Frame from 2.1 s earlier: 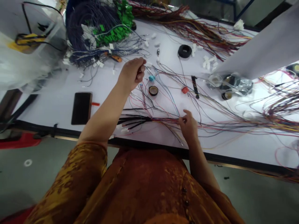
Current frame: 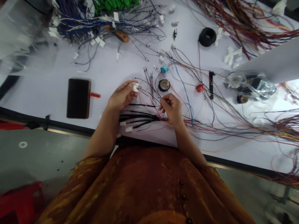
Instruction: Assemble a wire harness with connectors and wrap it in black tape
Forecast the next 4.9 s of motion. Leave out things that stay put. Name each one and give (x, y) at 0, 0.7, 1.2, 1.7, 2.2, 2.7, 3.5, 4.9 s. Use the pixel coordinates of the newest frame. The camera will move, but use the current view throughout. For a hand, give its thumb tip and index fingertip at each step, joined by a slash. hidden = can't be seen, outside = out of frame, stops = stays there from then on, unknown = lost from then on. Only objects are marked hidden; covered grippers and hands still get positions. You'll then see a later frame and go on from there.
left hand: (134, 82)/(137, 83) (136, 83)/(139, 84) (139, 86)/(140, 86) (136, 83)/(137, 84) (137, 84)/(138, 85) (139, 84)/(139, 85) (141, 85)/(139, 86) (136, 83)/(137, 84)
right hand: (161, 98)/(162, 101) (150, 94)/(150, 98) (146, 92)/(148, 96) (159, 97)/(159, 101) (152, 97)/(152, 99) (145, 93)/(147, 98) (146, 95)/(149, 100) (145, 95)/(147, 101)

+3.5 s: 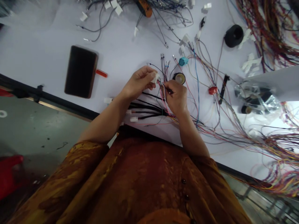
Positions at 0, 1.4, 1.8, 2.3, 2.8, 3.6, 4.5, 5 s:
multicolored wire harness: (182, 121) (186, 119) (189, 118) (186, 119) (185, 122) (184, 117) (188, 120) (185, 115)
black tape roll with tan core: (179, 78) (179, 78) (179, 78) (179, 78) (179, 78) (179, 78) (179, 78) (173, 59)
left hand: (157, 73)/(155, 74) (153, 69)/(154, 71) (149, 66)/(154, 67) (150, 60)/(150, 64) (150, 61)/(151, 65) (146, 60)/(145, 59) (139, 51)/(143, 69) (142, 52)/(144, 69)
right hand: (161, 85)/(163, 92) (160, 85)/(161, 92) (167, 85)/(169, 73) (164, 89)/(159, 82) (168, 97)/(168, 89) (151, 86)/(148, 87) (173, 99)/(169, 93) (181, 66)/(174, 62)

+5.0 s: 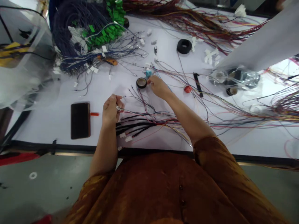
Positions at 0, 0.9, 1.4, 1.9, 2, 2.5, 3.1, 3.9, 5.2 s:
multicolored wire harness: (169, 120) (168, 120) (168, 122) (167, 122) (168, 122) (169, 121) (167, 122) (167, 121) (158, 122)
small black connector: (155, 50) (155, 50) (161, 46) (162, 25) (171, 9) (129, 108) (123, 109) (128, 113) (120, 104)
left hand: (114, 91)/(120, 100) (121, 98)/(124, 103) (121, 99)/(124, 103) (121, 99)/(123, 103) (121, 99)/(123, 103) (128, 103)/(128, 109) (120, 102)/(125, 108) (130, 108)/(130, 113) (117, 95)/(120, 101)
right hand: (152, 84)/(146, 83) (172, 59)/(171, 61) (161, 49)/(162, 49) (169, 26)/(167, 27) (173, 18)/(171, 20) (134, 111)/(131, 112) (153, 106)/(154, 107) (167, 80)/(163, 88) (138, 101)/(135, 96)

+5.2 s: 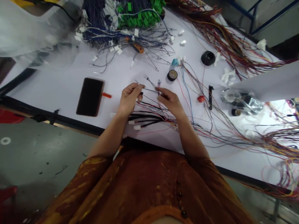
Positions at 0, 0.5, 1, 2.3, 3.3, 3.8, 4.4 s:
multicolored wire harness: (172, 121) (182, 122) (173, 117) (174, 118) (175, 122) (177, 121) (173, 122)
small black connector: (141, 93) (139, 92) (139, 88) (140, 91) (128, 90) (142, 79) (144, 78)
left hand: (142, 84)/(142, 90) (139, 81)/(137, 89) (136, 78)/(141, 87) (139, 82)/(141, 89) (133, 83)/(126, 76) (156, 96)/(156, 99) (155, 98)/(154, 102)
right hand: (158, 96)/(155, 90) (185, 92)/(186, 90) (143, 82)/(146, 85) (145, 95)/(147, 98) (148, 107)/(151, 112) (154, 103)/(152, 108) (137, 73)/(143, 78)

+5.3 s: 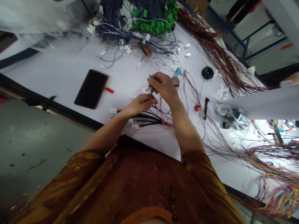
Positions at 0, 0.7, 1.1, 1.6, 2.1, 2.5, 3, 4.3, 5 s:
multicolored wire harness: (172, 126) (176, 131) (175, 130) (177, 126) (175, 128) (175, 131) (174, 127) (181, 131) (180, 129)
black tape roll with tan core: (175, 82) (175, 82) (175, 82) (175, 77) (167, 104) (168, 114) (161, 105) (164, 106) (171, 112)
small black connector: (150, 82) (151, 80) (144, 80) (143, 81) (147, 86) (147, 87) (143, 82) (151, 86) (166, 75)
left hand: (159, 101)/(156, 105) (159, 101)/(156, 102) (153, 102)/(149, 105) (153, 102)/(149, 107) (157, 105)/(154, 108) (156, 107)/(152, 113) (153, 102)/(150, 104) (162, 108)/(158, 109) (166, 107)/(163, 104)
right hand: (147, 77)/(151, 82) (156, 105)/(156, 111) (163, 114)/(159, 110) (175, 78)/(178, 77) (170, 100)/(169, 98) (168, 111)/(169, 106) (162, 100)/(162, 100) (163, 113)/(163, 113) (173, 110)/(173, 107)

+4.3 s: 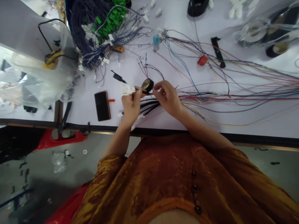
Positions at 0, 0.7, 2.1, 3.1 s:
black tape roll with tan core: (147, 86) (162, 87) (159, 85) (149, 91)
small black connector: (118, 77) (128, 58) (115, 88) (159, 125)
left hand: (142, 89)/(144, 92) (152, 85)/(149, 84) (147, 92)/(146, 93) (156, 101)/(159, 103)
right hand: (151, 93)/(152, 92) (161, 83)/(162, 81) (158, 81)/(159, 79) (149, 91)/(152, 89)

